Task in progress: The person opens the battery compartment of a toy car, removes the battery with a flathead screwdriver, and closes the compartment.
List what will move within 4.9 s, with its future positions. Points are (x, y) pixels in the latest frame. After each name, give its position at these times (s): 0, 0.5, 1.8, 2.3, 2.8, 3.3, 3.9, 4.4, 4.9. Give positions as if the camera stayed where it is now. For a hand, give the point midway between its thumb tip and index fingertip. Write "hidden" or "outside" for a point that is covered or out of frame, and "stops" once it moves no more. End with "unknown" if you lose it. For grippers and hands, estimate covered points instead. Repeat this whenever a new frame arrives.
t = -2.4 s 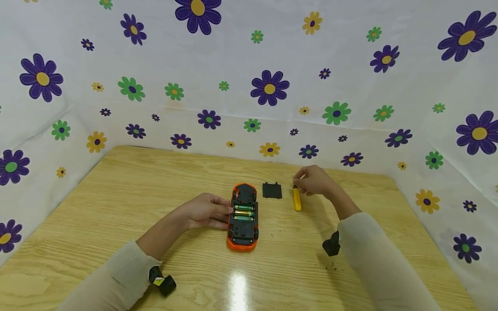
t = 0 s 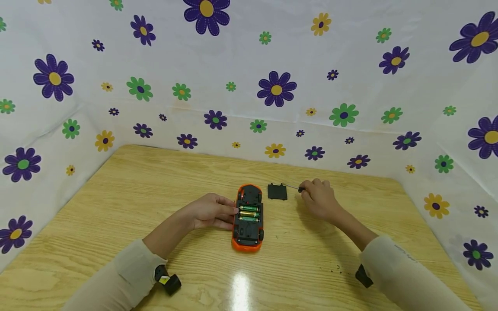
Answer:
yellow-handled screwdriver: (303, 190) (303, 190) (285, 199) (283, 200) (280, 200) (276, 200) (270, 201) (272, 200) (279, 202)
right hand: (300, 188) (298, 191) (281, 200) (281, 203) (277, 202) (276, 201) (274, 199) (273, 198) (276, 203)

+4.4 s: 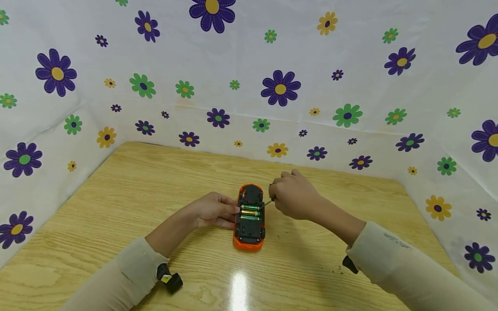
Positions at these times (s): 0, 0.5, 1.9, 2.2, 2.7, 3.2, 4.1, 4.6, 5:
yellow-handled screwdriver: (274, 200) (282, 201) (280, 205) (273, 206) (267, 207) (274, 205) (286, 206) (286, 207) (282, 209)
right hand: (276, 198) (279, 202) (279, 205) (277, 203) (274, 203) (276, 203) (280, 208) stops

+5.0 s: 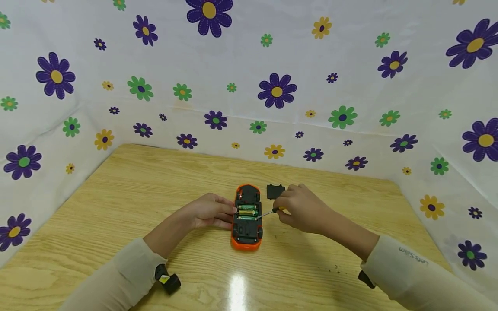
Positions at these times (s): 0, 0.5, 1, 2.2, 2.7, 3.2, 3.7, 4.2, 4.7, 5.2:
yellow-handled screwdriver: (279, 209) (271, 210) (266, 210) (280, 212) (284, 210) (288, 202) (283, 209) (271, 209) (268, 211) (280, 212)
right hand: (277, 210) (274, 207) (271, 206) (277, 214) (280, 212) (283, 202) (278, 211) (273, 208) (272, 209) (277, 213)

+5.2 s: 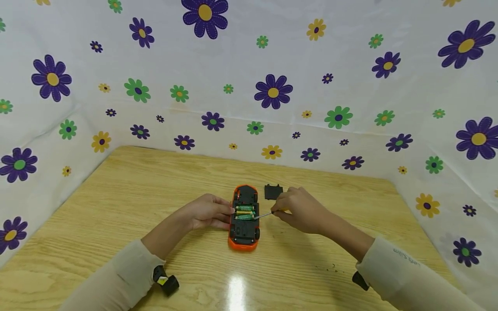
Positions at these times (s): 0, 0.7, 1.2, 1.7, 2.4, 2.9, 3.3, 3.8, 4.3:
yellow-handled screwdriver: (277, 212) (281, 207) (285, 197) (292, 189) (301, 196) (294, 200) stops
right hand: (274, 213) (277, 209) (280, 198) (287, 190) (294, 189) (290, 191) (291, 193) (292, 189) (283, 188)

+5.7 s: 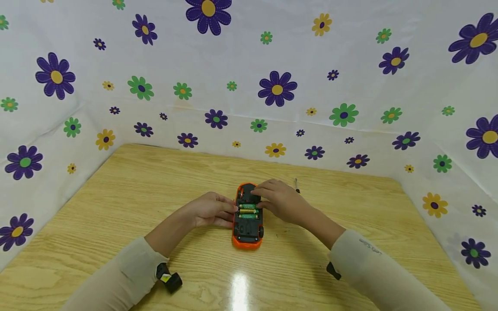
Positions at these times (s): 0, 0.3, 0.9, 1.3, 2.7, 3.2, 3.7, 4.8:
green AA battery: (248, 206) (248, 206) (248, 206) (248, 206) (272, 198) stops
right hand: (256, 199) (255, 199) (253, 202) (250, 206) (275, 198) (282, 199) (281, 200) (276, 200)

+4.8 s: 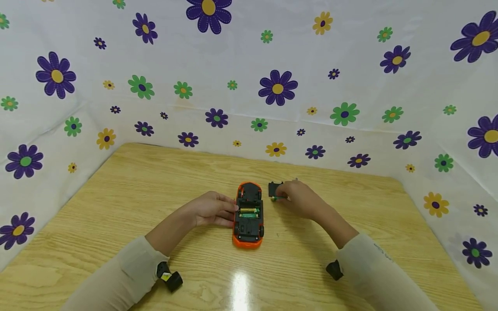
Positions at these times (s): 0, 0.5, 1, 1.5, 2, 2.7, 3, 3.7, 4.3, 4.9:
gold AA battery: (249, 210) (249, 210) (249, 210) (248, 210) (249, 211) (250, 210) (250, 211) (264, 198) (274, 200) (276, 204)
right hand: (276, 200) (261, 203) (250, 208) (247, 212) (249, 214) (251, 213) (252, 210) (265, 198) (276, 199) (277, 204)

